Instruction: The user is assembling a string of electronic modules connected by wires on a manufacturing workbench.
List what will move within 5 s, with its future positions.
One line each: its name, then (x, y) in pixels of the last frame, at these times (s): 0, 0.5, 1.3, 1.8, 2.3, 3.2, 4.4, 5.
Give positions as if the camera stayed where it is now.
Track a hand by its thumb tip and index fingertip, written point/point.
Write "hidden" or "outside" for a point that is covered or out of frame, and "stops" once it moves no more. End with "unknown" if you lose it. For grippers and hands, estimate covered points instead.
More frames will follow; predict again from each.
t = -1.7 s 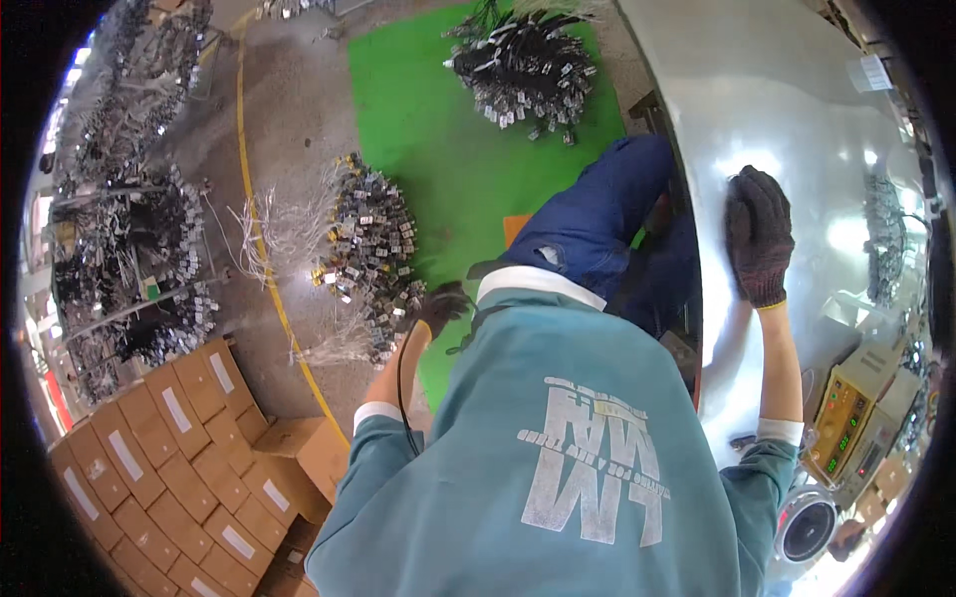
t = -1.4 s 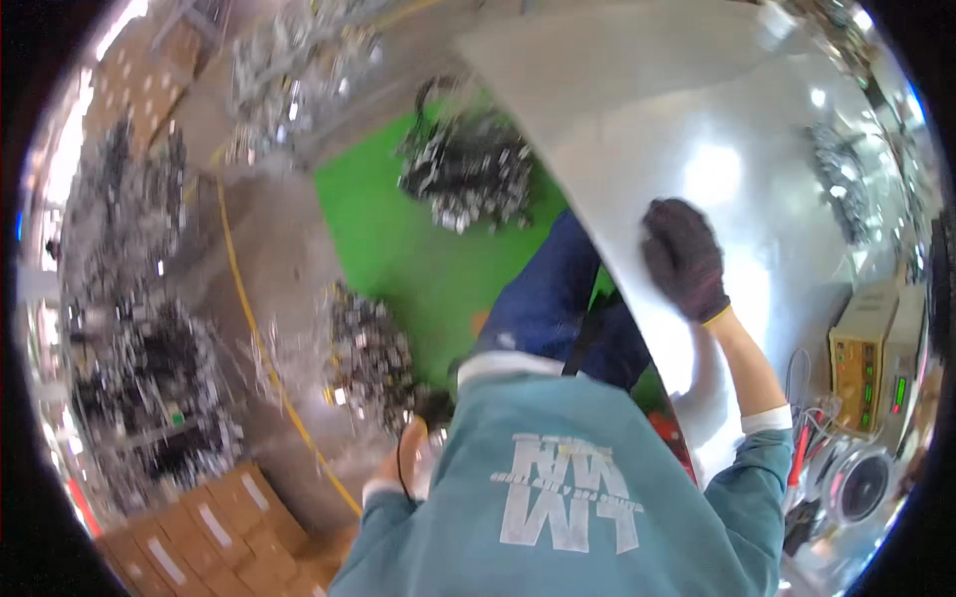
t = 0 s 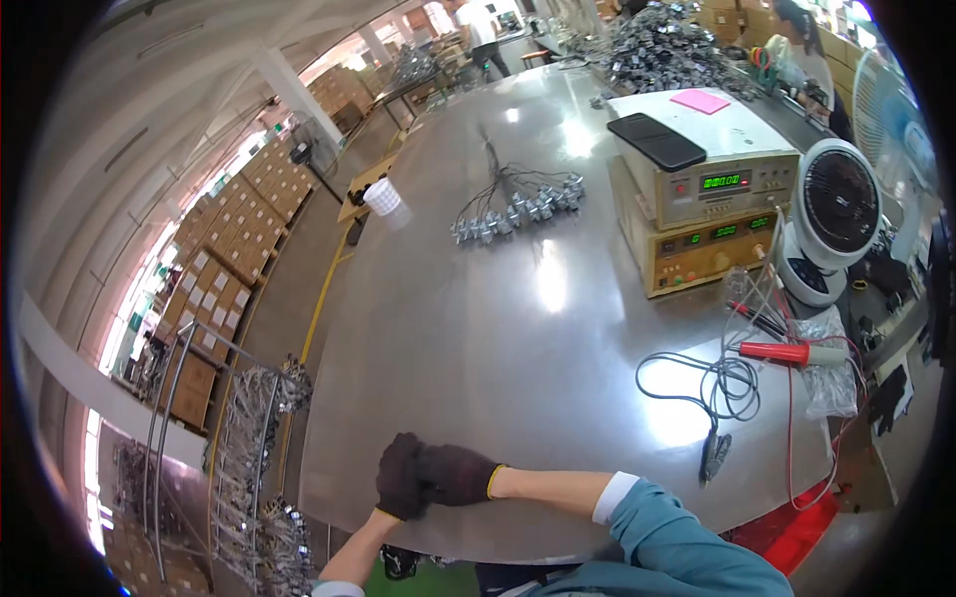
left hand: (426, 468)/(416, 447) (424, 457)/(416, 460) (422, 471)/(414, 457) (426, 471)/(418, 459) (428, 475)/(417, 459) (425, 474)/(416, 457) (419, 495)/(416, 480) (463, 581)/(448, 566)

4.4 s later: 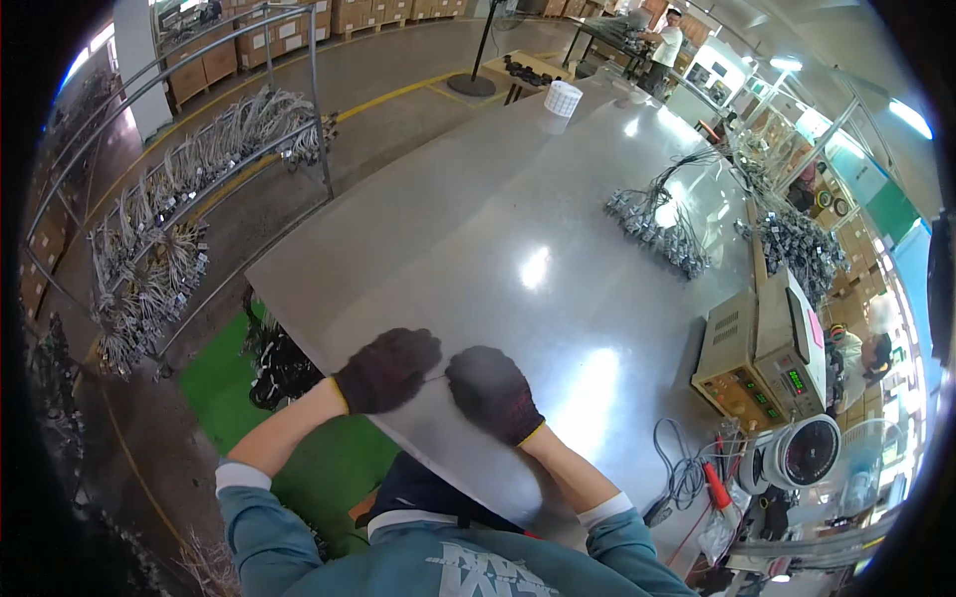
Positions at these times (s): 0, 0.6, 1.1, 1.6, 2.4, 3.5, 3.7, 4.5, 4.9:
bundle of black wires with metal modules: hidden hidden hidden hidden (287, 379) (286, 433) (282, 444) (273, 456) (301, 467)
thin black twist tie: (435, 379) (429, 367) (393, 338) (358, 307) (322, 270) hidden hidden hidden hidden
left hand: (421, 375)/(431, 357) (318, 459)/(311, 434) (317, 473)/(307, 460) (282, 458)/(273, 445) (269, 400)/(257, 385) (264, 433)/(267, 431) (261, 445)/(263, 445) (249, 471)/(249, 480) (291, 478)/(281, 480)
right hand: (459, 384)/(455, 372) (451, 381)/(448, 372) (433, 373)/(427, 361) (384, 319)/(374, 310) (339, 285)/(336, 273) (330, 280)/(330, 271) stops

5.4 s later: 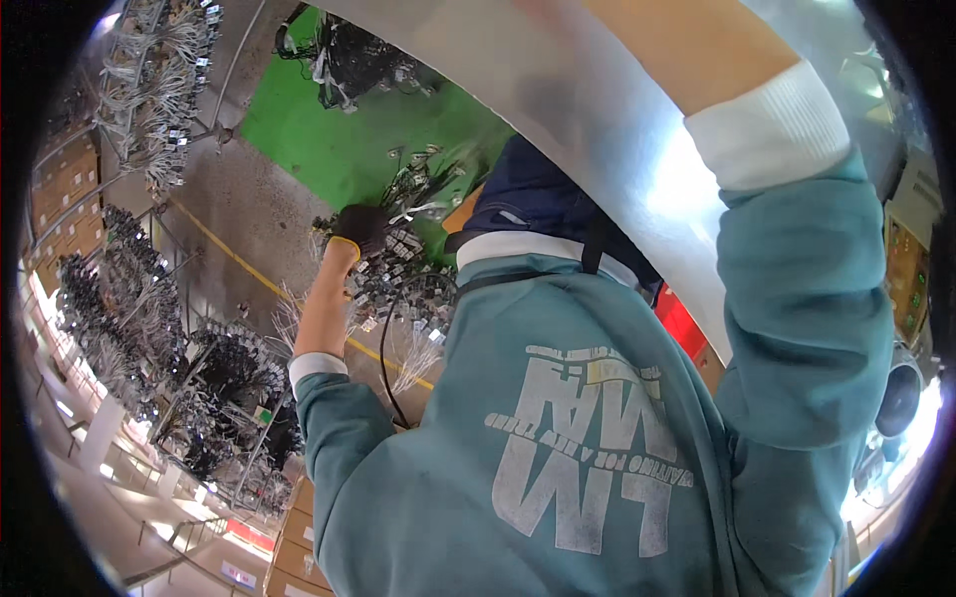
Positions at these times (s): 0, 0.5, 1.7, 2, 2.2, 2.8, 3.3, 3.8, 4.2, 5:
bundle of black wires with metal modules: (403, 197) (293, 265) (924, 336) hidden hidden (750, 20) (770, 25) (797, 41) (802, 36) (848, 68)
left hand: (379, 232)/(374, 230) (246, 274)/(247, 262) unknown
right hand: outside (387, 5)/outside (748, 133)/(760, 78) (868, 61)/(868, 63) unknown

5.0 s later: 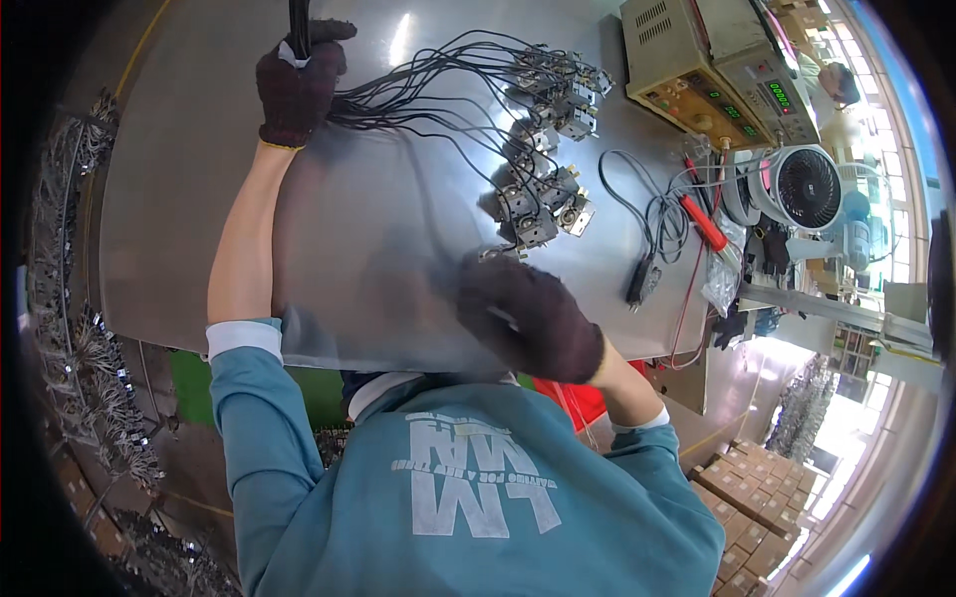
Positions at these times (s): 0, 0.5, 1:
left hand: (330, 45)/(349, 33) (319, 51)/(339, 36) (314, 39)/(327, 23)
right hand: (478, 317)/(472, 299) (500, 314)/(494, 276) (464, 268)/(497, 224)

